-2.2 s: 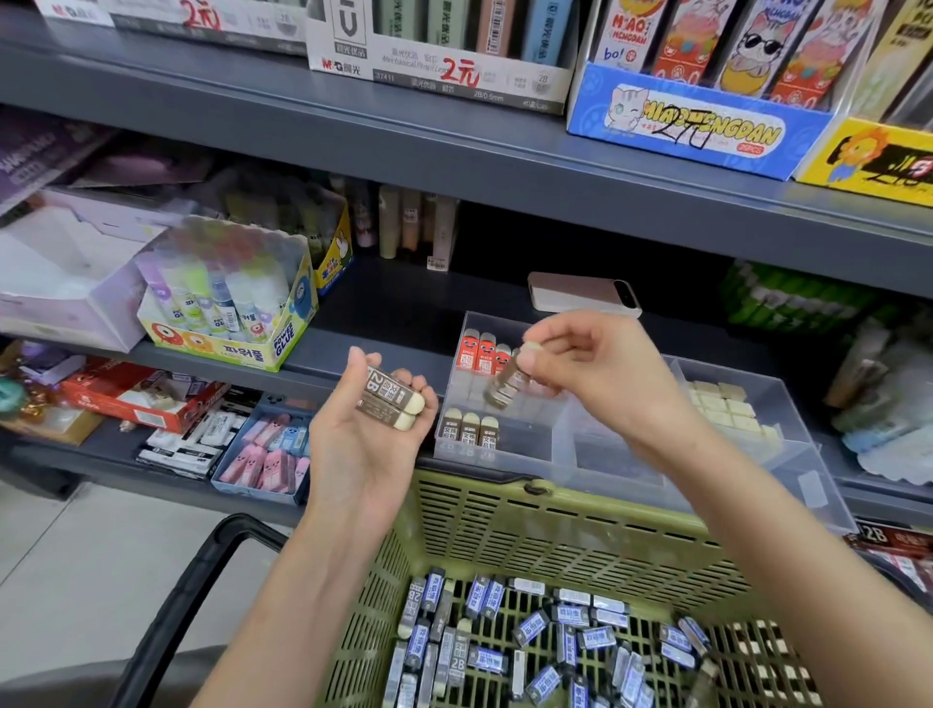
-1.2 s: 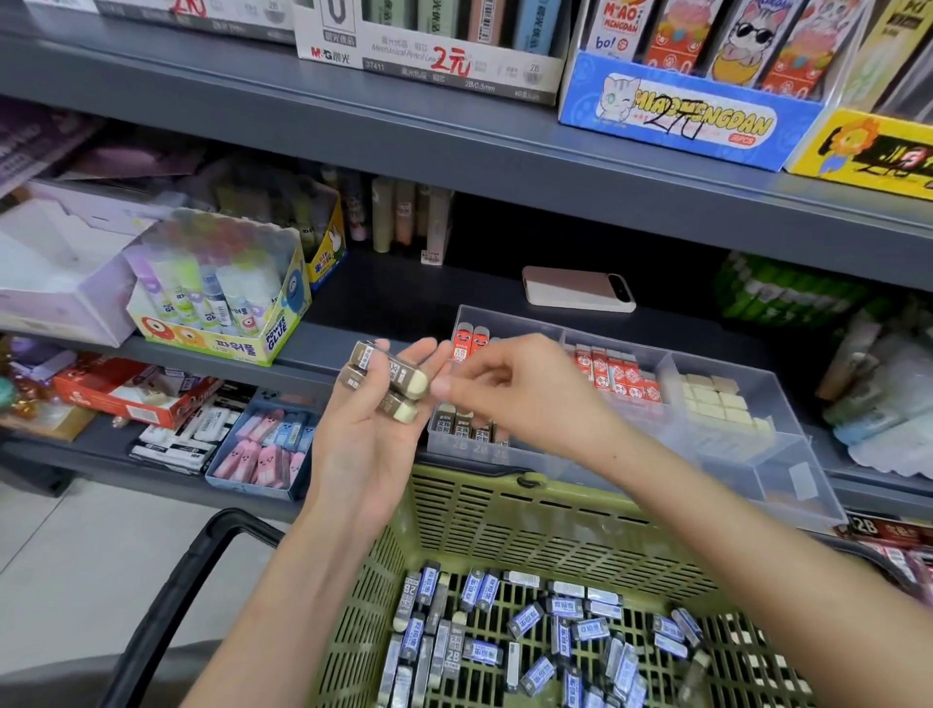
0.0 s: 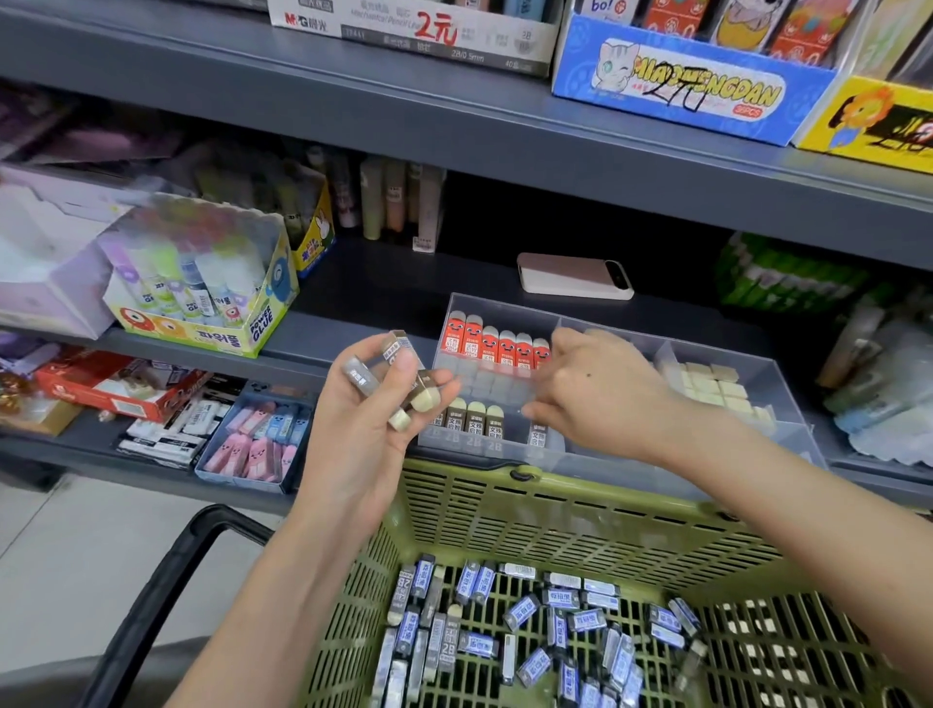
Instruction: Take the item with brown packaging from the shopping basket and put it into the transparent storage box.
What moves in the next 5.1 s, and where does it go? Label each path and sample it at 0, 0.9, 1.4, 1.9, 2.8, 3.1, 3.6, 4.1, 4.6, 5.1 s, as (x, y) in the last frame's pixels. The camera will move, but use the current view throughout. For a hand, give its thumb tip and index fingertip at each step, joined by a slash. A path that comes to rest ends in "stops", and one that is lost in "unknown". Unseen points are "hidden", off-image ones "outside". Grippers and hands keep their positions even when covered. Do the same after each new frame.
brown 2B lead case: (411, 371) (478, 352) (519, 420) (516, 426) stops
brown 2B lead case: (373, 390) (389, 393) (378, 403) (405, 347) (467, 387) (468, 379) (441, 408) stops
left hand: (410, 355)/(406, 343) (439, 362)/(448, 380) (387, 367)/(375, 369) (404, 350)/(416, 334) (463, 391)/(442, 322) (404, 364)/(419, 344) (418, 400)/(440, 361) (417, 399)/(439, 366) (355, 545)/(373, 499) (347, 551)/(360, 512)
right hand: (507, 402)/(535, 401) (476, 356)/(492, 349) (505, 407)/(513, 383) (512, 391)/(503, 405) (471, 399)/(441, 380) (473, 382)/(473, 355) (445, 398)/(442, 406) (496, 424)/(484, 413) (455, 669)/(424, 612) (461, 654)/(434, 609)

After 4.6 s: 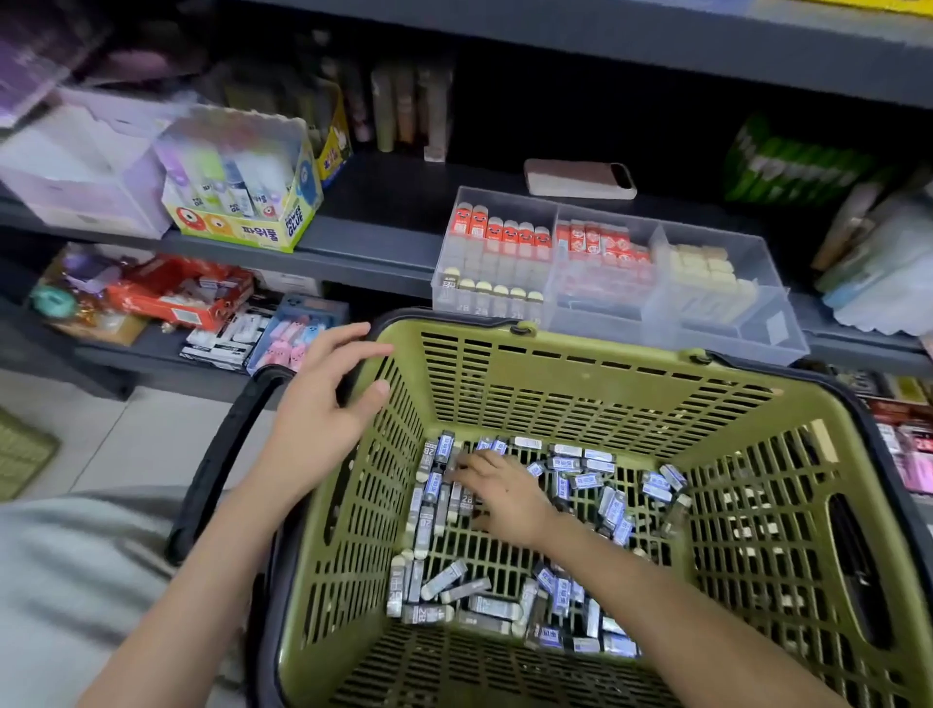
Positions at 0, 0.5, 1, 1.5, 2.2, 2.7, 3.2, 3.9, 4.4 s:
bunch of brown 2B lead cases: hidden (464, 505) (446, 414) (384, 396) (455, 476) (481, 462) (440, 425) (366, 414) (392, 409)
left hand: (384, 382)/(397, 346) (378, 384)/(387, 354) (480, 412)/(488, 405) (410, 374)/(424, 361) (478, 423)/(490, 454) (495, 465)/(516, 443) (479, 410)/(486, 406) (385, 348)/(408, 351) (450, 394)/(426, 392)
right hand: (473, 514)/(446, 472) (478, 507)/(454, 473) (448, 457)/(450, 431) (422, 511)/(444, 455) (488, 451)/(501, 403) (528, 421)/(543, 405) (459, 424)/(457, 413) (398, 516)/(407, 519) (415, 483)/(427, 485)

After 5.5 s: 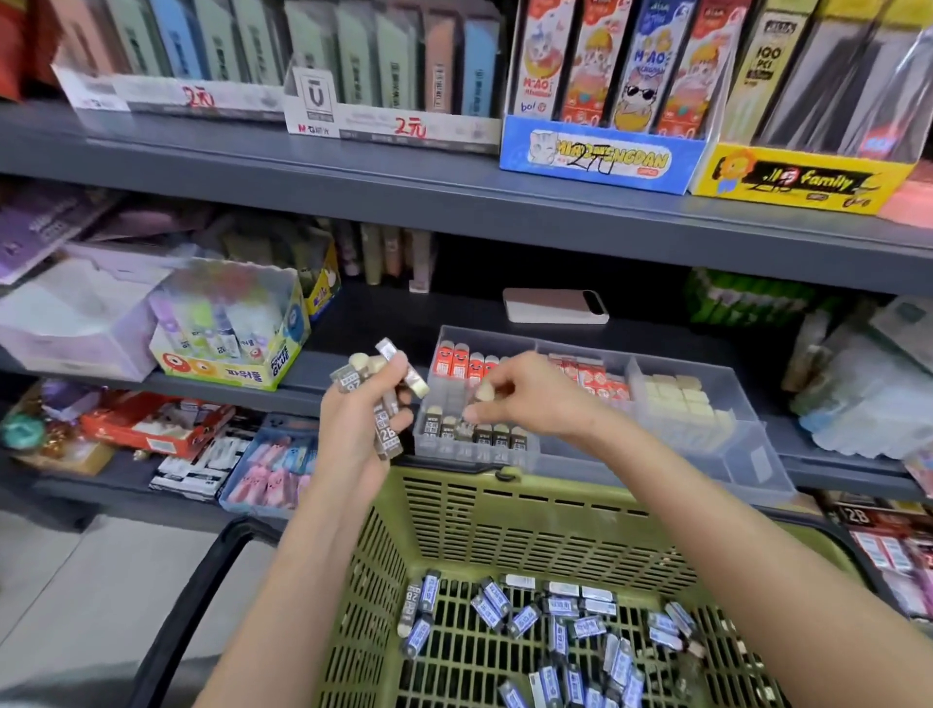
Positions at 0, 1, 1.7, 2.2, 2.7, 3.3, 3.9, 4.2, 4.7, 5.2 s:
bunch of brown 2B lead cases: (376, 391) (374, 405) (357, 413) (352, 401) (344, 385) (358, 388) (369, 381) (384, 390) (371, 391) (378, 384)
brown 2B lead case: (475, 409) hidden (447, 425) stops
brown 2B lead case: (402, 368) (402, 378) (473, 425) hidden hidden (464, 426) stops
brown 2B lead case: (385, 431) (380, 441) (364, 431) (369, 424) (370, 452) (488, 417) (484, 429) stops
brown 2B lead case: hidden hidden hidden hidden hidden hidden (396, 367) (430, 381) (517, 426) (517, 438)
left hand: (408, 359)/(392, 370) (407, 370)/(407, 378) (337, 354)/(371, 372) (320, 349)/(360, 361) (340, 344)/(366, 356) (376, 362)/(376, 361) (399, 366)/(400, 350) (447, 388)/(437, 360) (377, 363)/(380, 372) (399, 362)/(401, 368)
right hand: (462, 416)/(483, 418) (405, 401)/(411, 392) (472, 402)/(464, 400) (396, 414)/(400, 434) (373, 492)/(361, 442) (496, 411)/(488, 397) (491, 419)/(476, 410) (437, 362)/(438, 368) (504, 411)/(507, 394) (488, 404)/(496, 407)

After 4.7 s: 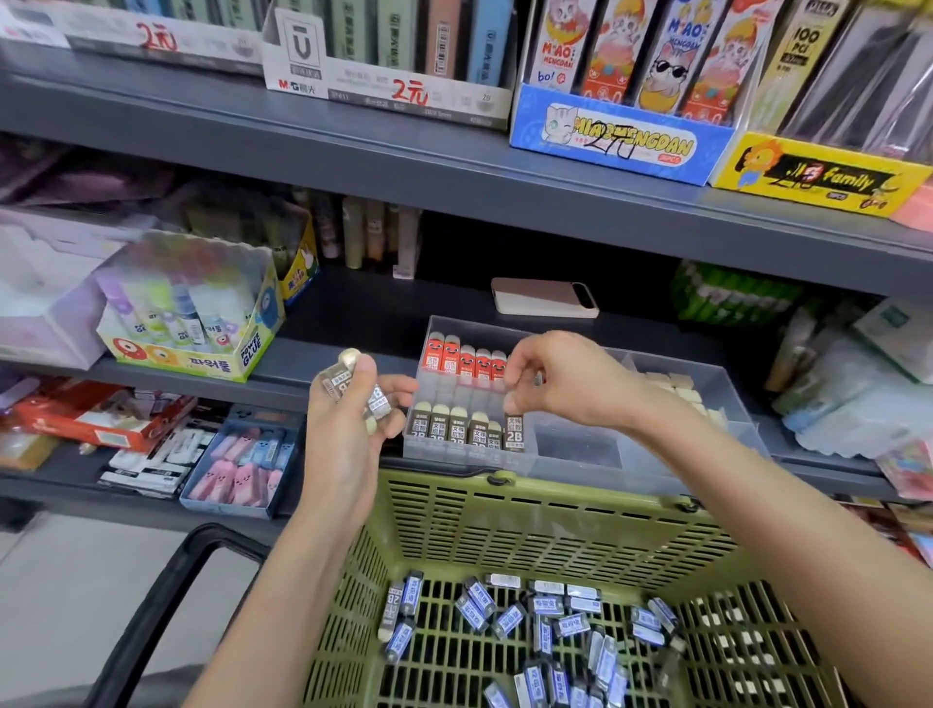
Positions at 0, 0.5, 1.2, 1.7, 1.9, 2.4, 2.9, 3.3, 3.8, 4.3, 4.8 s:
brown 2B lead case: hidden (388, 373) (504, 399) (494, 419) (494, 426) stops
brown 2B lead case: hidden (346, 386) (372, 403) (378, 392) (382, 391) (400, 386) (418, 380) (466, 407) (420, 413) stops
left hand: (364, 356)/(367, 366) (392, 357)/(393, 363) (371, 356)/(414, 356) (374, 363)/(388, 368) (376, 364)/(392, 369) (407, 365)/(411, 345) (438, 394)/(430, 355) (450, 404)/(446, 352) (398, 391)/(415, 371) (397, 400)/(415, 373) (381, 445)/(395, 412)
right hand: (500, 410)/(503, 391) (483, 402)/(490, 404) (494, 398)/(499, 381) (484, 424)/(492, 412) (486, 415)/(490, 422) (487, 406)/(488, 412) (435, 362)/(433, 358) (470, 433)/(426, 398) (414, 409)/(429, 389) (414, 418)/(425, 398) (496, 565)/(493, 542)

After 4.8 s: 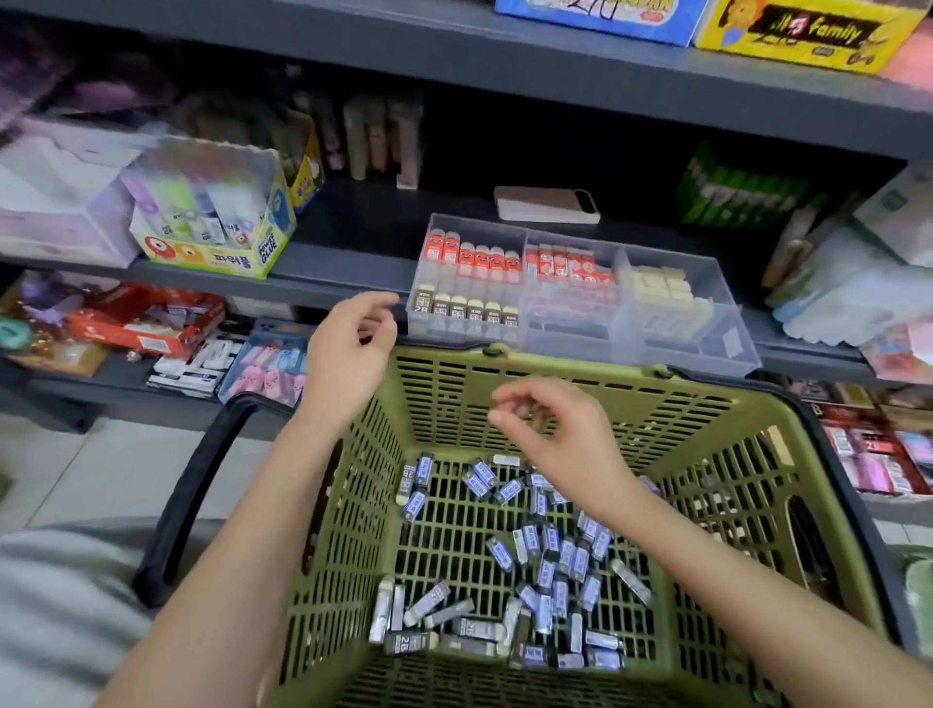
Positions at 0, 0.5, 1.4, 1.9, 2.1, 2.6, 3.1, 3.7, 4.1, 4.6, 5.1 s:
bunch of brown 2B lead cases: (401, 613) (394, 631) (461, 551) (488, 512) (502, 489) (485, 487) (498, 481) (358, 299) (360, 254) (367, 251) (372, 260)
brown 2B lead case: hidden hidden hidden hidden hidden hidden (539, 585) (495, 285) (442, 301) stops
left hand: (388, 324)/(399, 297) (353, 487)/(365, 452) (349, 476)/(357, 449) (447, 447)/(443, 450) (502, 436)/(530, 473) (507, 465)/(505, 464) (515, 468)/(517, 457) (377, 279)/(377, 277) (381, 245)/(383, 243) (392, 278)/(394, 255) (403, 267)/(393, 250)
right hand: (487, 413)/(486, 397) (405, 647)/(371, 592) (445, 577)/(455, 510) (454, 519)/(464, 487) (458, 497)/(465, 478) (526, 563)/(549, 588) (543, 598)/(546, 598) (496, 269)/(503, 252) (442, 294)/(447, 291) (357, 252)/(364, 226) (494, 243)/(487, 242)

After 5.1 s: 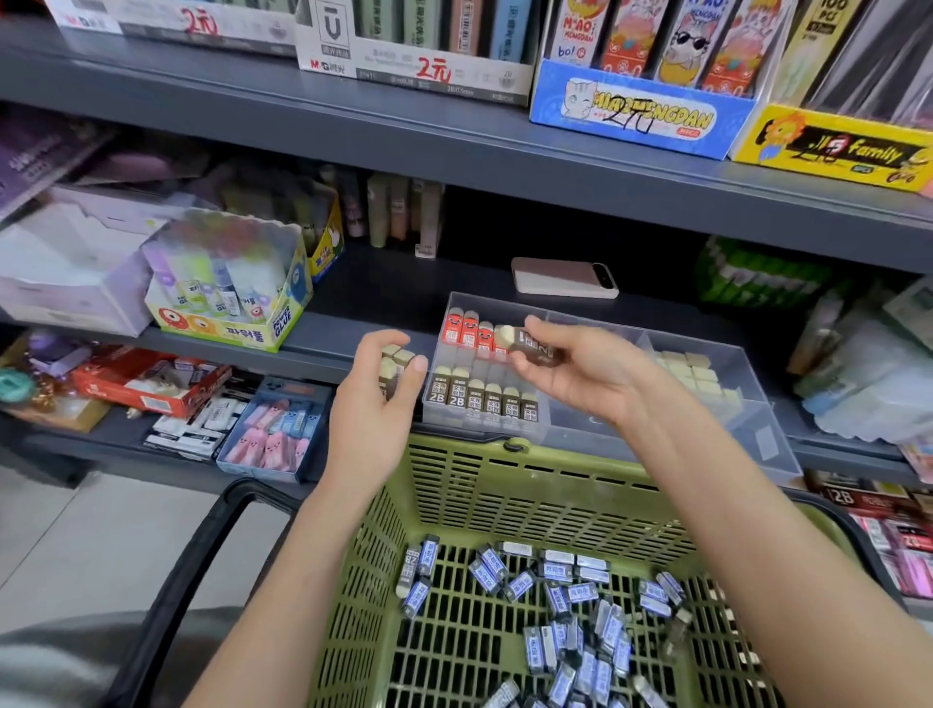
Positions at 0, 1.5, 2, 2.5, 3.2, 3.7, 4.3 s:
bunch of brown 2B lead cases: (394, 366) (386, 368) (377, 378) (371, 376) (387, 371) hidden hidden
brown 2B lead case: (526, 345) (476, 393) stops
brown 2B lead case: hidden hidden (431, 381) (508, 386) (496, 396) stops
brown 2B lead case: hidden hidden hidden hidden (408, 367) (459, 341) (516, 397)
brown 2B lead case: hidden hidden hidden hidden (360, 378) (372, 377) (388, 381)
left hand: (421, 356)/(412, 337) (409, 348)/(412, 352) (384, 333)/(421, 356) (377, 335)/(397, 340) (411, 352)/(410, 347) (412, 346)/(425, 345) (382, 357)/(405, 339)
right hand: (516, 333)/(510, 334) (468, 337)/(461, 339) (452, 395)/(414, 363) (502, 383)/(504, 365) (494, 377)/(497, 381) (483, 340)/(483, 335) (507, 374)/(517, 378)

